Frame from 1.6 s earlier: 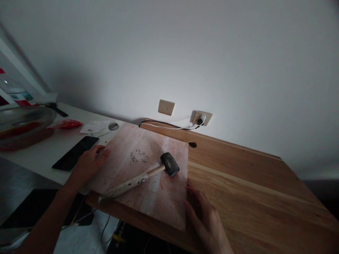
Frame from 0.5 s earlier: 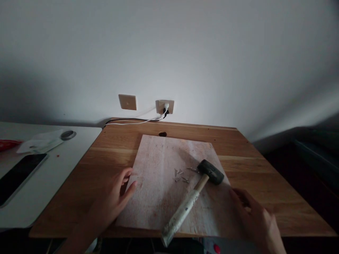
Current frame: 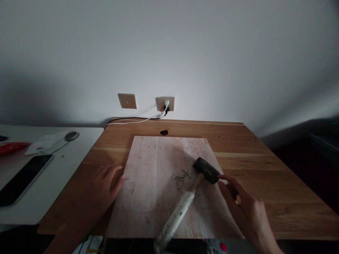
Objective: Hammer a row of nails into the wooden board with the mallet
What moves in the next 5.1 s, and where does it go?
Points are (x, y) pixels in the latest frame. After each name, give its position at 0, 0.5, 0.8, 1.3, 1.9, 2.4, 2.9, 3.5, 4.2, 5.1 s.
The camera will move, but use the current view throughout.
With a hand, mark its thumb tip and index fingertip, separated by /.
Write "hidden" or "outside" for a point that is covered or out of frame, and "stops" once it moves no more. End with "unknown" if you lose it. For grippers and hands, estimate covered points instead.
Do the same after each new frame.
black-headed mallet: (192, 192) (216, 195) (230, 185) (223, 160) (222, 153) (223, 145) (224, 143) (224, 145) (221, 144) (221, 144)
left hand: (124, 176)/(124, 172) (179, 168)/(185, 170) (184, 167)/(186, 170) (177, 162)/(180, 166) (189, 146)/(193, 148) (195, 144)/(199, 145) (195, 145)/(195, 145) (195, 144)/(196, 145) (197, 146)/(198, 146) (197, 146)/(198, 145)
right hand: (218, 185)/(215, 180) (212, 189)/(207, 186) (223, 183)/(223, 166) (214, 155)/(212, 149) (213, 151)/(211, 150) (220, 149)/(216, 146) (223, 150)/(223, 145) (222, 150)/(222, 145) (218, 151)/(218, 146) (218, 151)/(217, 144)

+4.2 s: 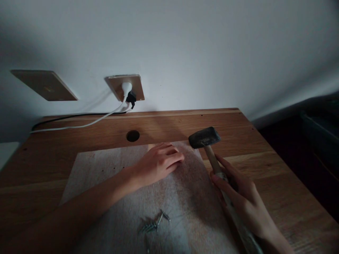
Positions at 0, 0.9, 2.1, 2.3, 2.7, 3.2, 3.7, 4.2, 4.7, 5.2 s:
black-headed mallet: (220, 176) (222, 180) (227, 178) (226, 176) (224, 177) (217, 179) (218, 184) (224, 215) (218, 214) (215, 212)
left hand: (180, 162)/(182, 163) (181, 162)/(181, 161) (179, 160)/(184, 162) (180, 160)/(184, 162) (180, 161)/(183, 160) (181, 163)/(185, 162) (178, 161)/(187, 157) (180, 162)/(188, 150) stops
right hand: (212, 173)/(210, 155) (213, 174)/(210, 155) (218, 174)/(216, 154) (218, 174)/(216, 154) (215, 176)/(214, 154) (208, 178)/(207, 155) (208, 184)/(207, 164) (214, 225)/(220, 188) (209, 226)/(213, 191) (207, 220)/(210, 188)

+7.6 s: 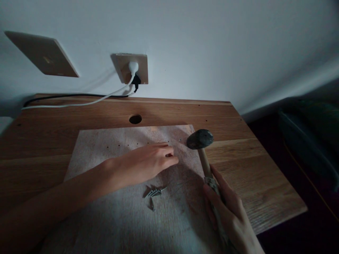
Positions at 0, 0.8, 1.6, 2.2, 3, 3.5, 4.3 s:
black-headed mallet: (210, 180) (210, 180) (209, 180) (209, 179) (203, 179) (195, 179) (211, 183)
small metal nail: (169, 155) (181, 165) (166, 136) (167, 137) (168, 138) (165, 139) (166, 142)
left hand: (164, 161)/(173, 167) (181, 167)/(184, 171) (166, 138)/(167, 140) (168, 140)/(168, 142) (167, 140)/(173, 134) (165, 141)/(175, 129) (157, 178)/(164, 194)
right hand: (205, 182)/(206, 166) (206, 183)/(205, 165) (205, 184)/(207, 168) (205, 184)/(207, 168) (200, 188)/(202, 165) (193, 191)/(195, 166) (204, 187)/(208, 170)

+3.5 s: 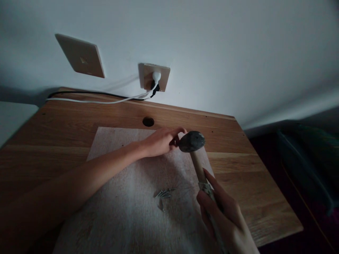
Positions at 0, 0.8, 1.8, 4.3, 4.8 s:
black-headed mallet: (204, 185) (217, 192) (217, 191) (205, 196) (203, 196)
small metal nail: hidden hidden (176, 154) (170, 147) (170, 147)
left hand: (176, 145)/(188, 136) (170, 179)/(176, 195) (177, 157)/(182, 160) (158, 193)/(162, 190) (163, 164)/(166, 167)
right hand: (202, 196)/(203, 173) (212, 194)/(213, 179) (213, 193)/(213, 178) (206, 206)/(204, 186) (202, 205)/(201, 185)

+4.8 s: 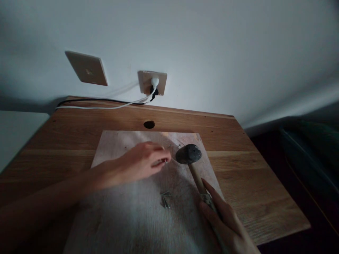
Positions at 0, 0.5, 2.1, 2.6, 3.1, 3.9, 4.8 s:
black-headed mallet: (204, 193) (204, 194) (195, 185) (201, 194) (202, 194) (202, 195) (196, 185)
small metal nail: (164, 161) (159, 142) (161, 146) stops
left hand: (163, 163)/(166, 166) (159, 145)/(162, 145) (158, 148)/(160, 141) (164, 194)/(165, 198) (156, 185)/(157, 191) (148, 145)/(149, 149) (150, 145)/(157, 140)
right hand: (203, 202)/(202, 183) (204, 201)/(203, 183) (195, 196)/(194, 172) (203, 208)/(201, 183) (202, 201)/(197, 181) (203, 203)/(199, 181) (194, 196)/(194, 173)

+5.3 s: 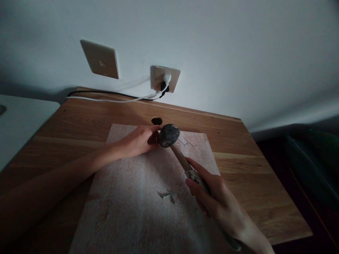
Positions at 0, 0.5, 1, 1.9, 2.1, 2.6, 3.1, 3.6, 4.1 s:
black-headed mallet: (191, 174) (189, 175) (208, 190) (207, 191) (207, 191) (207, 192) (187, 174) (181, 173) (181, 174)
small metal nail: hidden hidden hidden (155, 143) (147, 135) (151, 142) (149, 139) stops
left hand: (157, 141)/(164, 138) (157, 141)/(166, 132) (177, 190)/(173, 193) (157, 144)/(159, 145) (150, 136)/(150, 137) (153, 143)/(154, 144) (149, 142)/(155, 138) (150, 142)/(158, 126) (149, 141)/(158, 129)
right hand: (188, 181)/(185, 160) (186, 183)/(183, 161) (210, 197)/(205, 178) (207, 197)/(202, 178) (207, 197)/(204, 179) (208, 202)/(205, 180) (183, 180)/(181, 158) (177, 181)/(175, 159) (178, 184)/(176, 160)

